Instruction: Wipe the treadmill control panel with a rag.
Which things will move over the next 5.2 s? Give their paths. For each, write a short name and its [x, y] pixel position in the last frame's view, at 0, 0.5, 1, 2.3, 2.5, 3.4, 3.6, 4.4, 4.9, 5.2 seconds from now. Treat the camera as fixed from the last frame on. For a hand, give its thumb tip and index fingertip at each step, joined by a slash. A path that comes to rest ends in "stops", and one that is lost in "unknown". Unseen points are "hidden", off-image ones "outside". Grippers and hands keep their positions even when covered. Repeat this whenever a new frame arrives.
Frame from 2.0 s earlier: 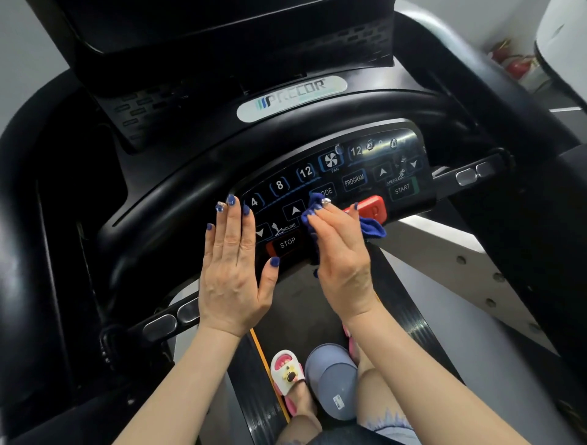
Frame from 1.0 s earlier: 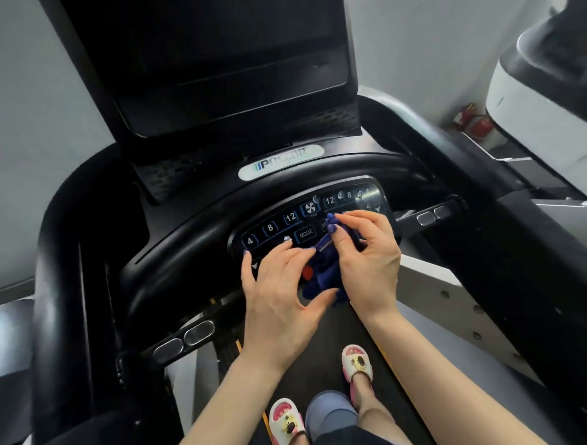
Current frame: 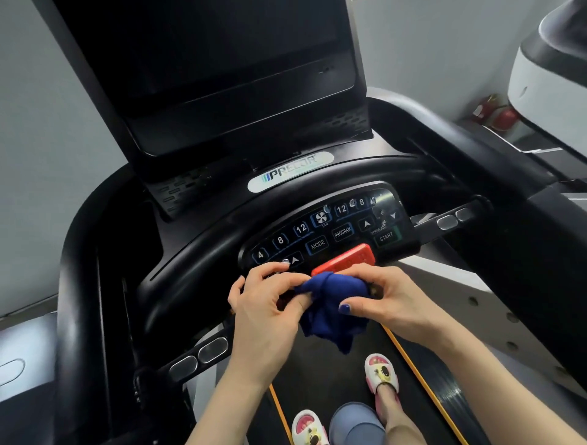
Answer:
blue rag: [330, 306] [330, 247] [318, 254] [298, 231] [301, 230] [318, 229] [329, 217] [333, 211] [327, 224] [313, 233]
left hand: [312, 291]/[320, 273] [260, 244]/[254, 226] [254, 247]/[241, 219] [258, 260]/[236, 234] [257, 261]/[236, 235] [258, 262]/[236, 234] [258, 262]/[236, 234] [258, 261]/[237, 234] [259, 261]/[236, 235] [261, 261]/[241, 234]
right hand: [338, 309]/[326, 280] [328, 245]/[339, 244] [300, 266]/[308, 247] [281, 234]/[294, 224] [292, 235]/[297, 226] [304, 244]/[306, 227] [316, 224]/[320, 207] [313, 218]/[323, 201] [316, 235]/[318, 218] [300, 246]/[300, 229]

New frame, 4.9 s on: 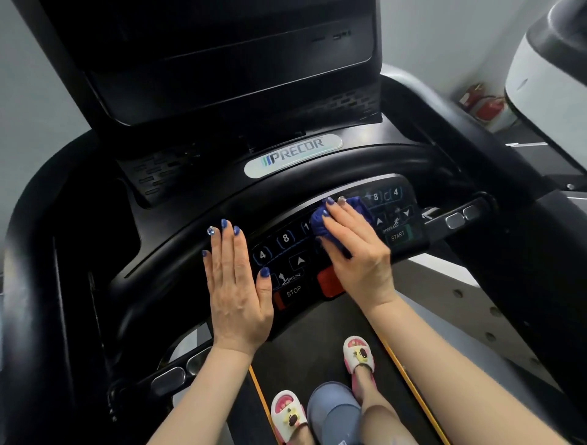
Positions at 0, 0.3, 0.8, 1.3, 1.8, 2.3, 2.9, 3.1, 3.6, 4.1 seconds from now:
blue rag: [339, 221] [324, 231] [320, 243] [363, 233] [352, 231] [334, 238] [328, 234] [327, 236] [325, 217] [328, 217]
left hand: [261, 262]/[233, 229] [264, 263]/[240, 228] [272, 267]/[246, 230] [270, 268]/[245, 231] [270, 266]/[243, 231] [287, 272]/[261, 236] stops
right hand: [326, 233]/[329, 214] [307, 245]/[309, 226] [305, 261]/[303, 244] [347, 247]/[349, 227] [341, 245]/[345, 225] [322, 247]/[325, 236] [311, 243]/[317, 234] [314, 251]/[317, 235] [316, 226]/[320, 214] [318, 227]/[322, 216]

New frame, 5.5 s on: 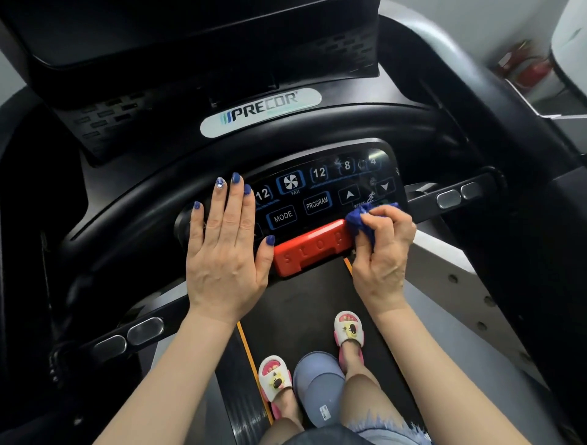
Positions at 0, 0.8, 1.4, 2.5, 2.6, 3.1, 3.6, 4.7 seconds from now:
blue rag: [369, 220] [373, 220] [392, 203] [393, 191] [395, 178] [395, 208] [391, 193] [361, 190]
left hand: [264, 228]/[238, 186] [252, 226]/[229, 185] stops
right hand: [362, 225]/[364, 214] [367, 221]/[373, 212] [389, 203]/[395, 199] [391, 194]/[403, 173] [393, 184]/[405, 163] [387, 214]/[396, 191] [386, 197]/[392, 187] [343, 196]/[346, 193]

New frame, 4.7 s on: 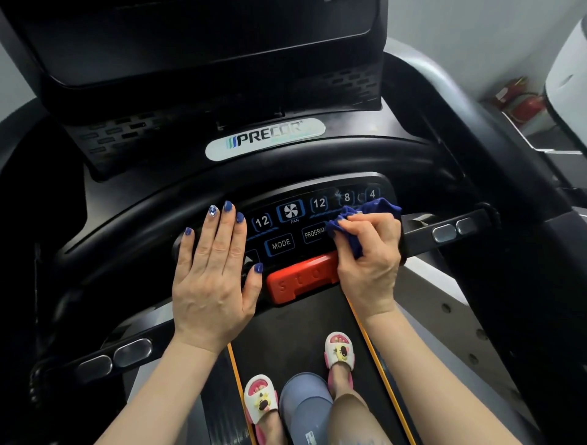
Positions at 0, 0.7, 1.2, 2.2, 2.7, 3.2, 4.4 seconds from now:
blue rag: [360, 222] [344, 212] [342, 223] [386, 224] [380, 223] [373, 193] [348, 199]
right hand: [341, 226]/[344, 224] [325, 213]/[330, 212] [325, 226]/[331, 221] [380, 221]/[386, 221] [374, 221]/[381, 217] [371, 191]/[374, 194] [343, 193]/[348, 197]

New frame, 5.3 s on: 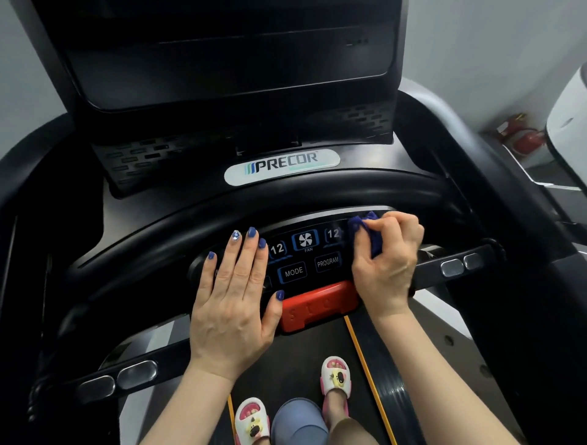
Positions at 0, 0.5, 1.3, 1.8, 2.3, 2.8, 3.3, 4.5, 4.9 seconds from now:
blue rag: [369, 232] [333, 237] [381, 226] [417, 261] [398, 223] [370, 209] [359, 205] [290, 217] [279, 221]
left hand: [274, 283]/[254, 238] [273, 284]/[255, 240] [264, 283]/[253, 240] [266, 284]/[252, 240] [267, 285]/[253, 243] [269, 282]/[254, 241] [223, 303]/[205, 259] [210, 333]/[197, 290] [205, 343]/[197, 300]
right hand: [362, 225]/[365, 227] [327, 234]/[333, 231] [377, 221]/[386, 218] [428, 254]/[427, 245] [392, 229]/[402, 206] [367, 216]/[366, 194] [344, 211]/[348, 193] [281, 231]/[277, 214] [273, 234]/[269, 214]

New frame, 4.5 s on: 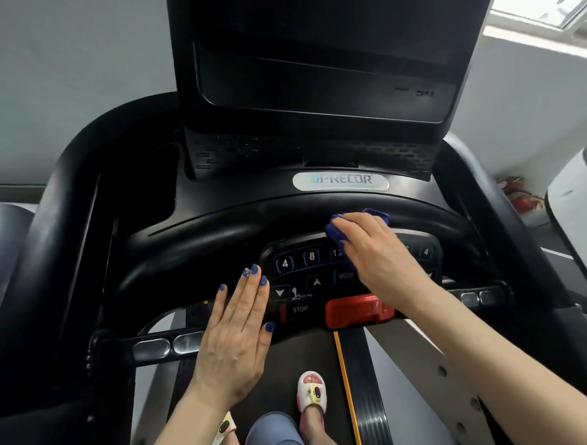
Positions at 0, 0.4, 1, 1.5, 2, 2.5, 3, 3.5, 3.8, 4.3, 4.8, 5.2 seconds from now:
blue rag: [353, 227] [344, 228] [302, 235] [282, 239] [270, 240] [251, 287] [208, 325] [164, 330] [150, 330] [148, 330] [115, 329] outside
left hand: [267, 315]/[260, 275] [261, 324]/[258, 284] [253, 340]/[251, 296] [222, 367]/[222, 324] [198, 375]/[198, 327] [140, 384]/[147, 331] [84, 389]/[73, 336] [83, 389]/[70, 335] [61, 404]/[40, 347] [63, 405]/[41, 348] [16, 430]/outside outside
right hand: [345, 238]/[339, 222] [340, 238]/[334, 221] [296, 245]/[290, 227] [265, 253]/[264, 249] [251, 279]/[251, 279] [243, 312]/[232, 296] [207, 344]/[208, 309] [159, 345]/[164, 315] [145, 349]/[157, 319] [139, 382]/[115, 341] [128, 346]/[113, 310] outside

